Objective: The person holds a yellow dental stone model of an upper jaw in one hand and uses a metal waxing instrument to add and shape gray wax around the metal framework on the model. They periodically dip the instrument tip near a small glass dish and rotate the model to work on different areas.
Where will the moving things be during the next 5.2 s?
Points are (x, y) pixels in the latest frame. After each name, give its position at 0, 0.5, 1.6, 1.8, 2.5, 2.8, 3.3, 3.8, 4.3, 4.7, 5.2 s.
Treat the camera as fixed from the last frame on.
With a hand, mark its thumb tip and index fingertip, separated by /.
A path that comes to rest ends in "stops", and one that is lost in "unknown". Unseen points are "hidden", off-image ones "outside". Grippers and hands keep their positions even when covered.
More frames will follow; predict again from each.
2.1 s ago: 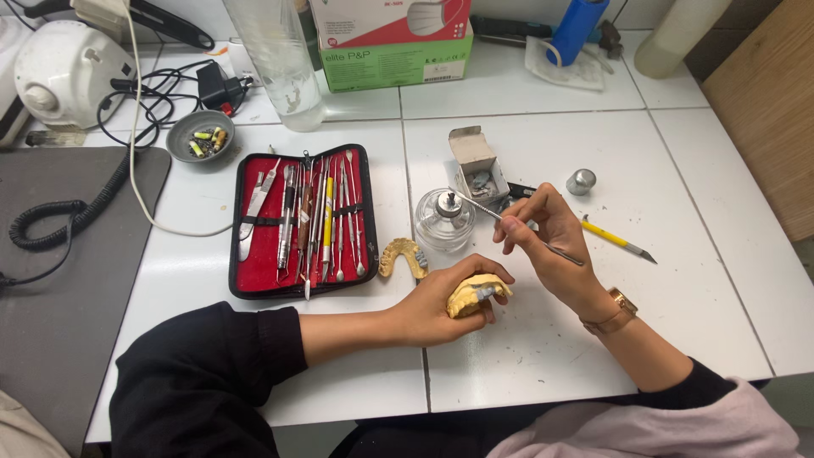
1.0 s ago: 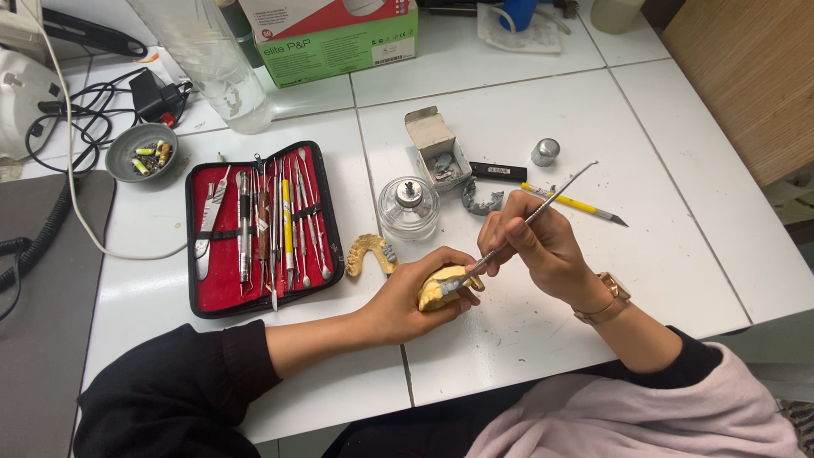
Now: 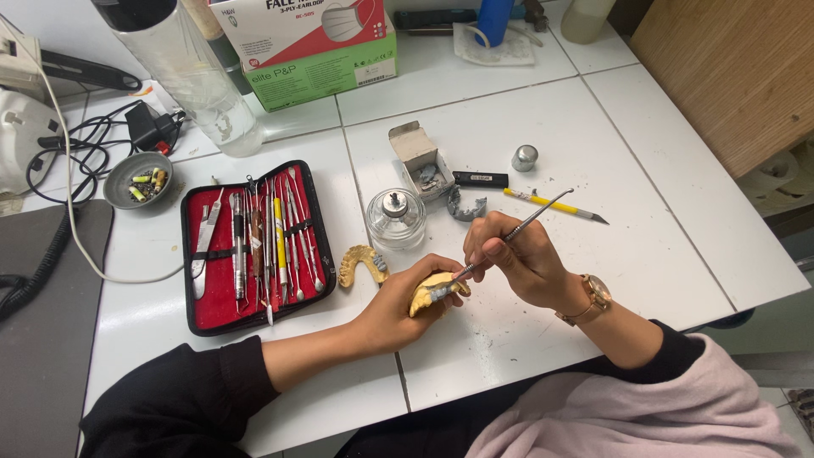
metal waxing instrument: (507, 238) (507, 238) (507, 240) (508, 240) (507, 240) (506, 241) (504, 241) (504, 242) (506, 243) (522, 200) (475, 198)
left hand: (451, 305)/(461, 276) (448, 306)/(459, 277) (449, 308)/(457, 280) (449, 307)/(458, 279) (448, 309)/(457, 280) (448, 307)/(456, 279) (448, 307)/(456, 278) (446, 306)/(457, 277) (449, 306)/(457, 276) (450, 307)/(463, 279) (462, 333)/(466, 281)
right hand: (493, 249)/(484, 259) (491, 253)/(479, 261) (490, 254)/(482, 265) (490, 253)/(481, 267) (489, 254)/(481, 268) (486, 255)/(479, 266) (487, 255)/(478, 267) (487, 256)/(476, 265) (487, 257)/(477, 267) (526, 185)/(503, 212) (470, 199)/(438, 193)

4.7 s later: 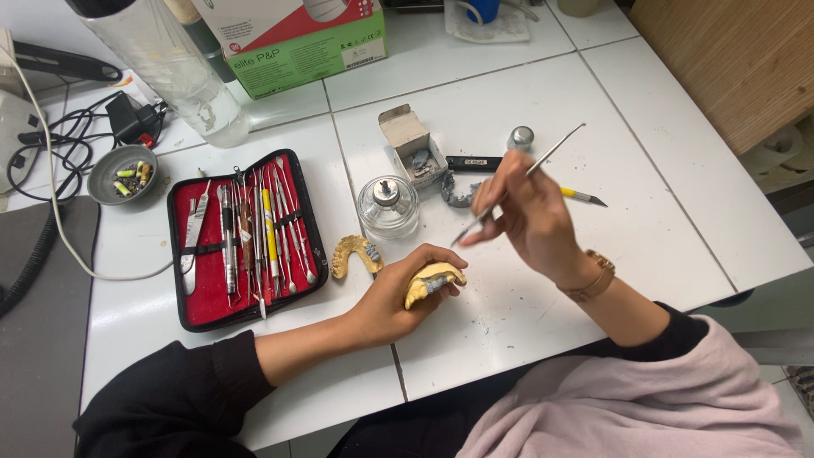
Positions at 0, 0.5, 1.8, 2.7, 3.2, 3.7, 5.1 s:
metal waxing instrument: (518, 184) (469, 184) (465, 187) (458, 188) (530, 194) (599, 279) (588, 187)
left hand: (446, 295)/(459, 266) (459, 321)/(462, 268) (449, 287)/(469, 261) (449, 294)/(464, 272) (450, 292)/(464, 274) (443, 282)/(452, 262) (436, 285)/(447, 262)
right hand: (521, 169)/(498, 198) (464, 185)/(432, 179) (459, 187)/(428, 179) (455, 192)/(424, 179) (535, 193)/(531, 187) (591, 273)/(602, 270) (581, 184)/(593, 181)

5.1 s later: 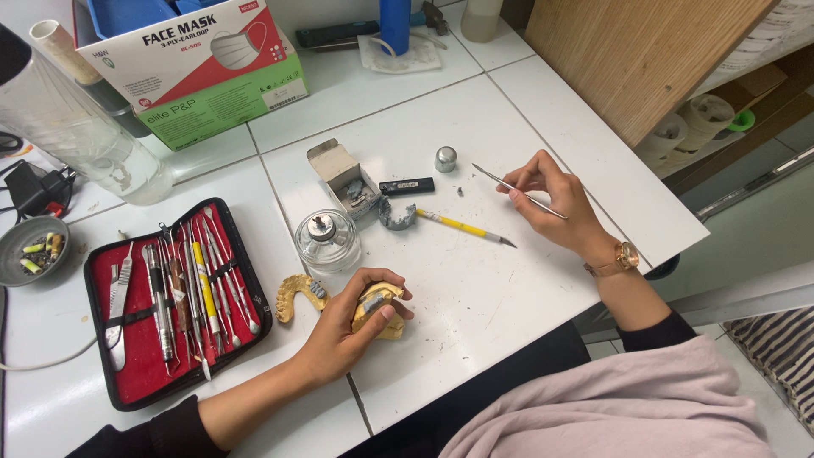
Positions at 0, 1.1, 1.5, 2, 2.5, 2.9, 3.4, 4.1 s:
yellow dental stone model of upper jaw: (380, 308) (388, 307) (391, 307) (393, 307) (395, 307) (408, 313) (417, 331) (416, 342)
metal waxing instrument: (520, 192) (517, 207) (420, 235) (397, 235) (451, 258) (464, 297) (493, 297) (500, 306)
left hand: (393, 310)/(401, 285) (401, 306)/(408, 282) (403, 306)/(409, 283) (406, 307)/(412, 285) (404, 309)/(413, 283) (402, 315)/(422, 283) (408, 323)/(435, 286) (411, 327)/(442, 287)
right hand: (514, 190)/(523, 187) (509, 203)/(525, 203) (415, 238)/(429, 233) (392, 239)/(400, 228) (458, 262)/(437, 247) (469, 309)/(466, 295) (476, 301)/(485, 289) (478, 307)/(493, 300)

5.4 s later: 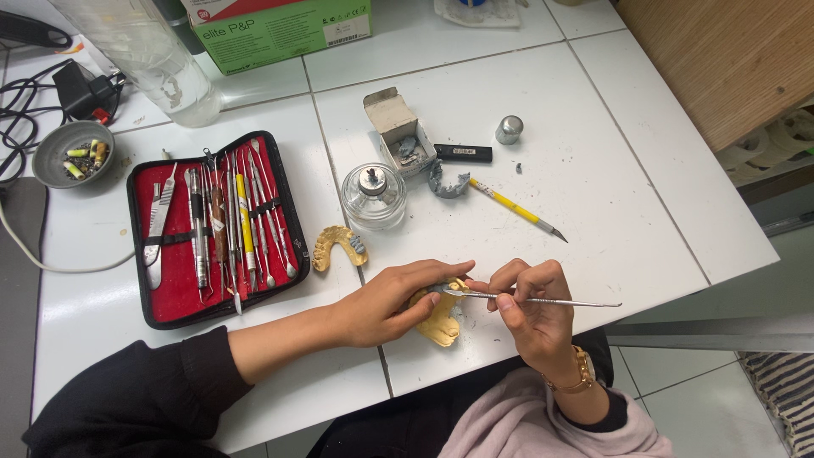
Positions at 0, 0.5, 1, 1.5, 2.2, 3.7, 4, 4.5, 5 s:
metal waxing instrument: (529, 299) (530, 299) (528, 300) (528, 301) (531, 301) (537, 310) (530, 319) (497, 282) (430, 200)
left hand: (438, 297)/(476, 262) (437, 297)/(474, 262) (438, 297)/(474, 262) (437, 298)/(474, 260) (438, 298)/(473, 260) (436, 311)/(471, 258) (422, 350)/(473, 269) (442, 348)/(464, 272) (453, 347)/(463, 263)
right hand: (503, 292)/(519, 291) (503, 292)/(516, 289) (502, 294)/(516, 290) (503, 295)/(518, 294) (505, 295)/(521, 293) (504, 297)/(531, 295) (508, 298)/(530, 306) (490, 284)/(502, 272) (424, 203)/(441, 202)

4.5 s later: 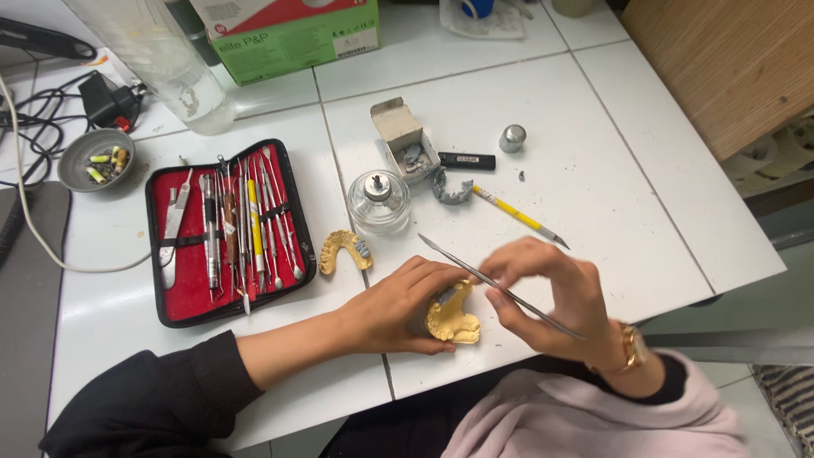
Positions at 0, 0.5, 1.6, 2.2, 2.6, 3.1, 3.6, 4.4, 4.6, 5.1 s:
metal waxing instrument: (500, 286) (435, 205) (439, 210) (530, 329) (518, 333) stops
left hand: (446, 352)/(468, 277) (456, 351)/(467, 267) (450, 346)/(453, 266) (451, 353)/(460, 268) stops
right hand: (493, 289)/(505, 277) (429, 208)/(445, 207) (426, 212)/(441, 210) (498, 318)/(511, 311) (501, 314)/(514, 324) (504, 321)/(518, 329) (500, 322)/(515, 332) stops

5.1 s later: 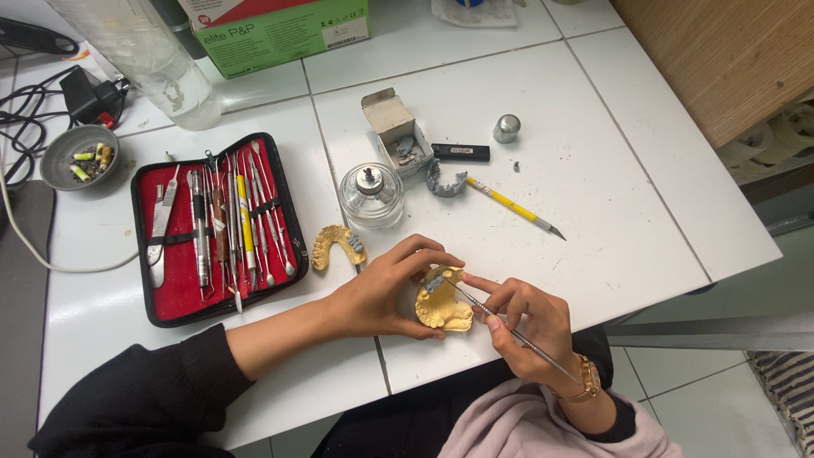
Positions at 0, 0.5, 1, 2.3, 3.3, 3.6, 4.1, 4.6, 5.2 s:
metal waxing instrument: (511, 329) (512, 328) (520, 324) (549, 275) (438, 208) (429, 208) (497, 192) (575, 233) (587, 201)
left hand: (441, 343)/(459, 266) (441, 342)/(460, 264) (444, 340)/(462, 265) (450, 330)/(471, 257) (442, 335)/(460, 261) (441, 337)/(459, 262) (434, 335)/(452, 259) stops
right hand: (494, 316)/(508, 325) (496, 316)/(509, 325) (505, 311)/(518, 318) (539, 272)/(548, 263) (425, 208)/(443, 207) (421, 210)/(442, 210) (484, 199)/(503, 191) (567, 231)/(574, 229) (584, 210)/(594, 210)

